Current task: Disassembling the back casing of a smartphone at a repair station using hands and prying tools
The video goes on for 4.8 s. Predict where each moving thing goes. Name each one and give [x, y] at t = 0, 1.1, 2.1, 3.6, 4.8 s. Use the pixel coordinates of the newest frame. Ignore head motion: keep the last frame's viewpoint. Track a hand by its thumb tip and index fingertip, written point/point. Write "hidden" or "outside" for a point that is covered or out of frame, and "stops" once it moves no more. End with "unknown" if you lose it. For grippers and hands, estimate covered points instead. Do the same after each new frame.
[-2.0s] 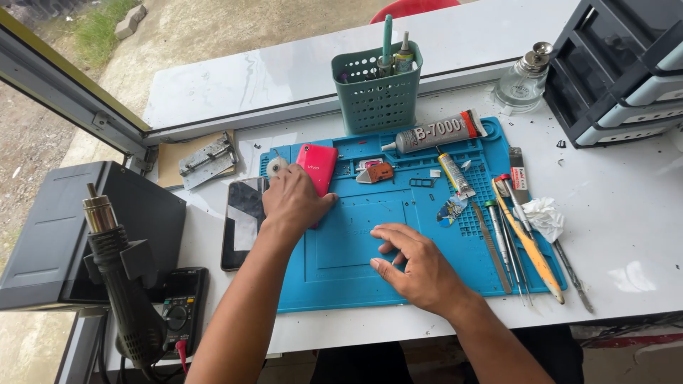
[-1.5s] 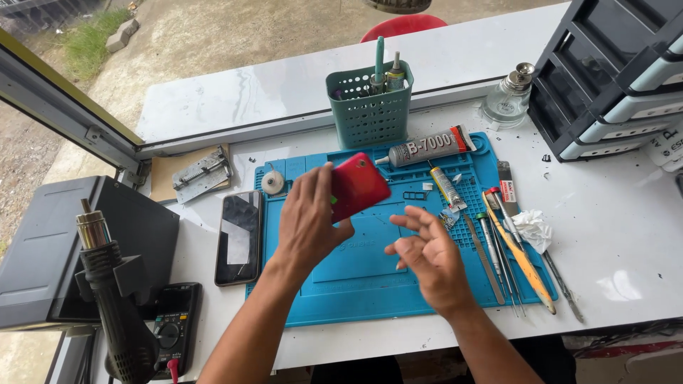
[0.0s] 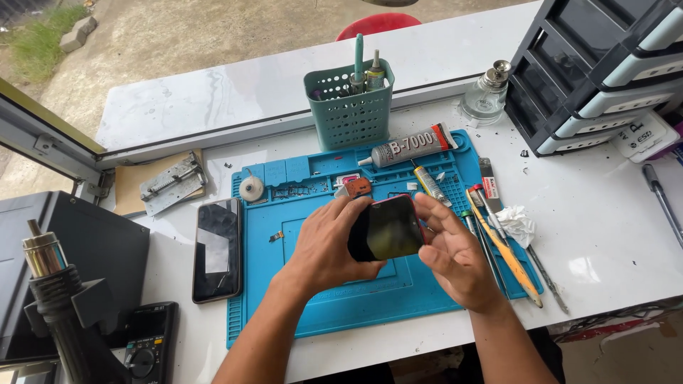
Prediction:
red smartphone: [382, 229] [378, 203] [386, 206] [383, 214] [300, 188]
left hand: [376, 265]/[373, 200] [353, 214]/[341, 171] [251, 274]/[184, 259] [261, 263]/[184, 238] [308, 183]/[309, 187]
right hand: [424, 250]/[420, 198] [396, 251]/[388, 253] [382, 258]/[383, 236] [384, 259]/[378, 229] [359, 192]/[356, 175]

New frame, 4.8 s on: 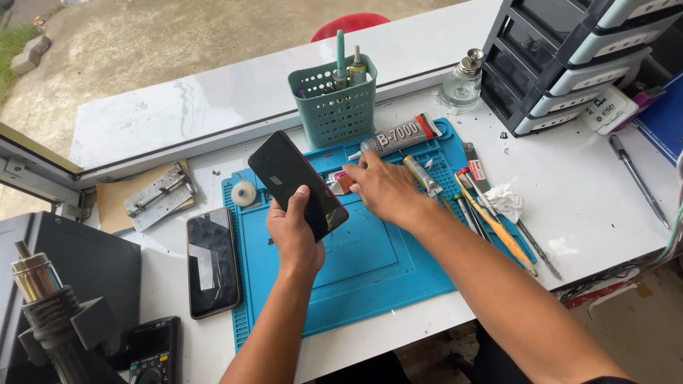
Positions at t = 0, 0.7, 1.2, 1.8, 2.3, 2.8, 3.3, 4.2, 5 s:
red smartphone: [298, 187] [315, 187] [326, 194] [327, 195] [332, 196] [335, 197] [340, 199] stops
orange-handled metal pry tool: [345, 182] [386, 215] [382, 231] [390, 234] [386, 233] [384, 217] [405, 227] [393, 222] [390, 219]
left hand: [307, 180]/[307, 184] [339, 191]/[324, 192] [345, 203]/[333, 191] [353, 208]/[335, 195] [360, 209]/[337, 193] [364, 207]/[360, 201] [365, 206]/[366, 200] [367, 206]/[365, 201] [364, 206]/[357, 203]
right hand: [353, 187]/[348, 171] [391, 225]/[389, 214] [376, 236]/[361, 228] [378, 238]/[370, 233] [378, 238]/[373, 231] [388, 229]/[383, 215] [390, 230]/[382, 228] [393, 232]/[387, 221] [388, 233]/[387, 212]

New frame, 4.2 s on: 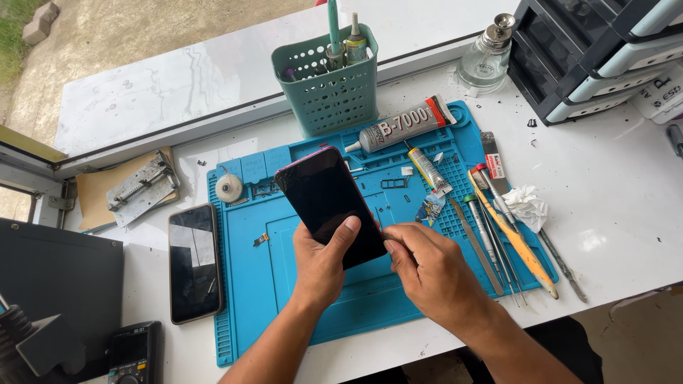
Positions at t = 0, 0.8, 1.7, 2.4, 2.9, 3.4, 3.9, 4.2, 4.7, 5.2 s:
red smartphone: [331, 208] [329, 205] [335, 209] [331, 210] [334, 210] [338, 213] [302, 206] [298, 207] [319, 213] [339, 214]
orange-handled metal pry tool: [388, 237] [384, 232] [388, 235] [390, 230] [387, 231] [387, 228] [374, 193] [366, 174] [379, 174] [379, 174]
left hand: [357, 220]/[357, 210] [353, 218]/[348, 211] [358, 222]/[351, 213] [354, 224]/[344, 220] [354, 220]/[351, 219] [357, 220]/[356, 221] [317, 202]/[318, 205] [313, 200]/[314, 203] [340, 210]/[335, 220] [353, 218]/[348, 206]
right hand: [388, 247]/[382, 233] [383, 246]/[383, 222] [390, 243]/[385, 229] [386, 242]/[382, 223] [389, 236]/[381, 227] [390, 235]/[381, 223] [386, 180]/[378, 181] [378, 161]/[364, 163] [381, 231]/[366, 228] [387, 246]/[381, 240]

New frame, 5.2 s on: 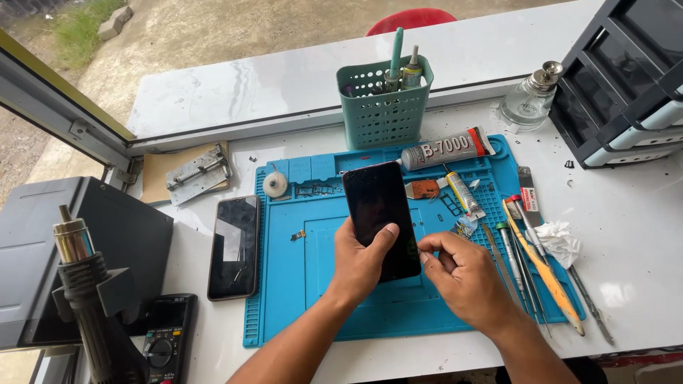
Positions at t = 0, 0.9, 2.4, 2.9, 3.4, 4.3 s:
red smartphone: [381, 221] [382, 225] [370, 216] stops
silver SIM card tray: hidden hidden [444, 239] [465, 239] [469, 254] hidden
left hand: [395, 226]/[389, 216] [394, 227]/[388, 215] [384, 219]/[377, 209] [384, 212]/[377, 219] stops
right hand: [422, 258]/[416, 252] [438, 258]/[417, 248] [454, 245]/[449, 233] [482, 245]/[476, 238] [485, 257]/[477, 254] [475, 268]/[473, 246]

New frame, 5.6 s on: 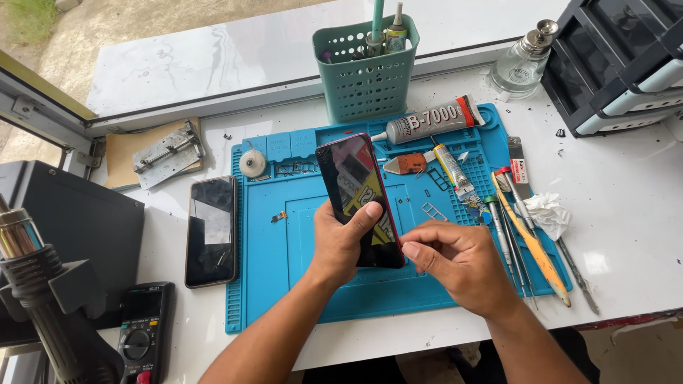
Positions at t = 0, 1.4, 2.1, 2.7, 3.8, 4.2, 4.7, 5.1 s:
red smartphone: [360, 201] [368, 209] [389, 222] [402, 230] [412, 240] [415, 245] [419, 249] [418, 253]
left hand: [381, 198]/[374, 200] [394, 218]/[385, 214] [411, 232]/[405, 215] [423, 241]/[416, 219] [434, 254]/[425, 235] [438, 259]/[427, 242] [442, 266]/[428, 248] [435, 273]/[429, 247]
right hand: [408, 244]/[399, 248] [411, 234]/[406, 239] [428, 229]/[420, 198] [439, 223]/[435, 193] [455, 222]/[455, 178] [460, 218]/[460, 182] [471, 216]/[465, 188] [476, 217]/[464, 199]

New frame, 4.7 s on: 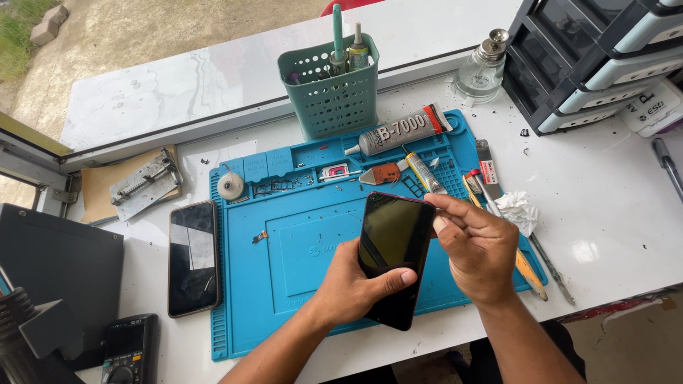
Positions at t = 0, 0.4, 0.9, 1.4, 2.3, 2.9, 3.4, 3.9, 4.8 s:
red smartphone: [394, 258] [393, 261] [376, 263] [371, 273] [335, 219] [332, 226] [337, 226] [340, 227] [335, 233]
left hand: [414, 273]/[403, 256] [409, 280]/[405, 255] [393, 294]/[380, 273] [381, 303]/[372, 277] [316, 201]/[338, 207] [316, 203]/[330, 204] [323, 205]/[329, 202] [328, 207]/[333, 203] [323, 206]/[327, 208]
right hand: [440, 221]/[432, 195] [445, 222]/[433, 205] [434, 237]/[425, 229] [432, 259]/[404, 237] [369, 269]/[373, 228] [360, 279]/[361, 240] [375, 266]/[378, 219] [388, 261]/[385, 223] [378, 268]/[369, 240]

